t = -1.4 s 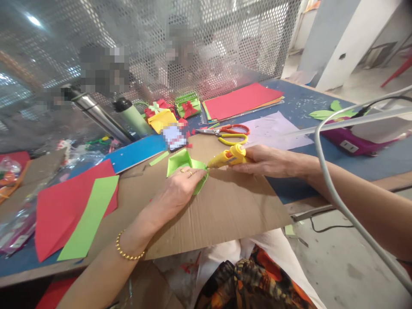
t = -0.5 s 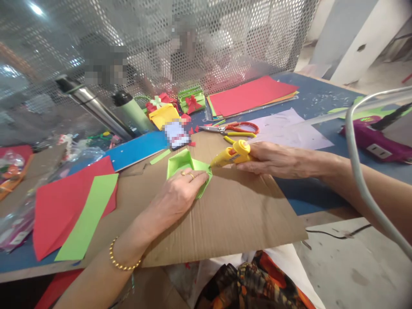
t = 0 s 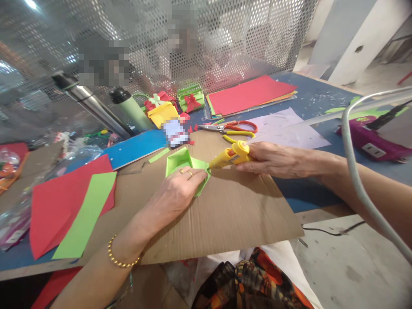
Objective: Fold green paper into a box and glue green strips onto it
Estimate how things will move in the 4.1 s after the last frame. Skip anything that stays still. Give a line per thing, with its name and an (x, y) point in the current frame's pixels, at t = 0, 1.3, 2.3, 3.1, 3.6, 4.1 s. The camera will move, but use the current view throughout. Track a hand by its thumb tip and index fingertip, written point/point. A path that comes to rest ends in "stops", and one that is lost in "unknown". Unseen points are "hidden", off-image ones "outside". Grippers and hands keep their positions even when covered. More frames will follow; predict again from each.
yellow hot glue gun: (232, 154) (233, 152) (237, 148) (239, 145) (238, 147) (238, 140)
left hand: (199, 179)/(205, 182) (200, 180)/(206, 182) (199, 179)/(211, 176) (198, 188)/(206, 181) (192, 197)/(206, 185) (194, 187)/(203, 183)
right hand: (234, 168)/(254, 168) (235, 165)/(239, 169) (237, 161)/(251, 166) (239, 159)/(253, 165) (240, 160)/(249, 164) (238, 154)/(250, 160)

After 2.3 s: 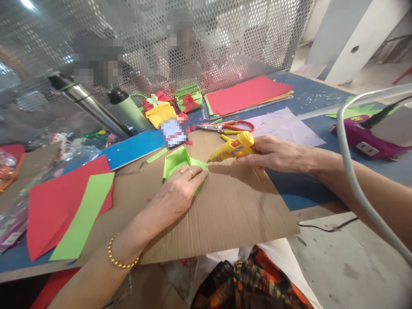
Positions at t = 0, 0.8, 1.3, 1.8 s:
left hand: (197, 178)/(209, 176) (196, 187)/(204, 180) (190, 197)/(204, 185) (192, 186)/(201, 182)

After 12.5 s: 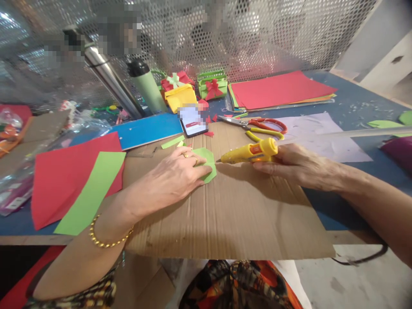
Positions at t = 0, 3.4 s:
right hand: (249, 165)/(271, 172) (248, 157)/(262, 163)

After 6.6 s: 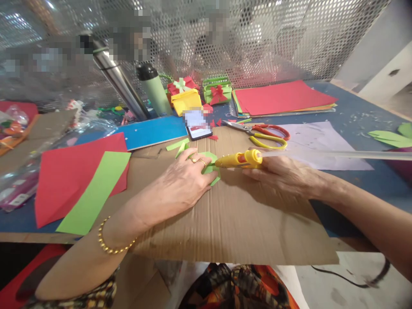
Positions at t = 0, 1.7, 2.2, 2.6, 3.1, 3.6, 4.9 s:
yellow hot glue gun: (241, 160) (246, 159) (243, 159) (245, 159) (263, 146) (261, 150) (259, 152)
right hand: (242, 169)/(255, 177) (245, 168)/(266, 176) (243, 168)/(252, 176) (244, 168)/(256, 177) (261, 157)/(273, 163) (258, 161)/(268, 169) (256, 163)/(263, 170)

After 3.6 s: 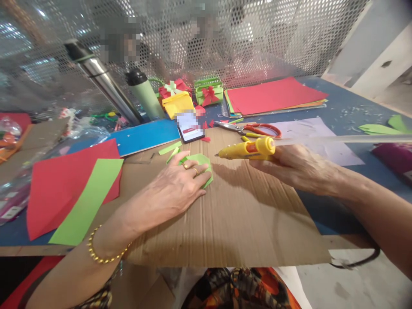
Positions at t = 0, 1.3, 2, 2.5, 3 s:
yellow hot glue gun: (251, 150) (248, 152) (245, 145) (255, 141) (262, 155)
folded green paper box: hidden (197, 166) (195, 164) (207, 169) (211, 168)
right hand: (248, 162)/(259, 168) (246, 163)/(254, 170) (248, 156)/(255, 160) (257, 156)/(258, 159) (264, 169)/(262, 170)

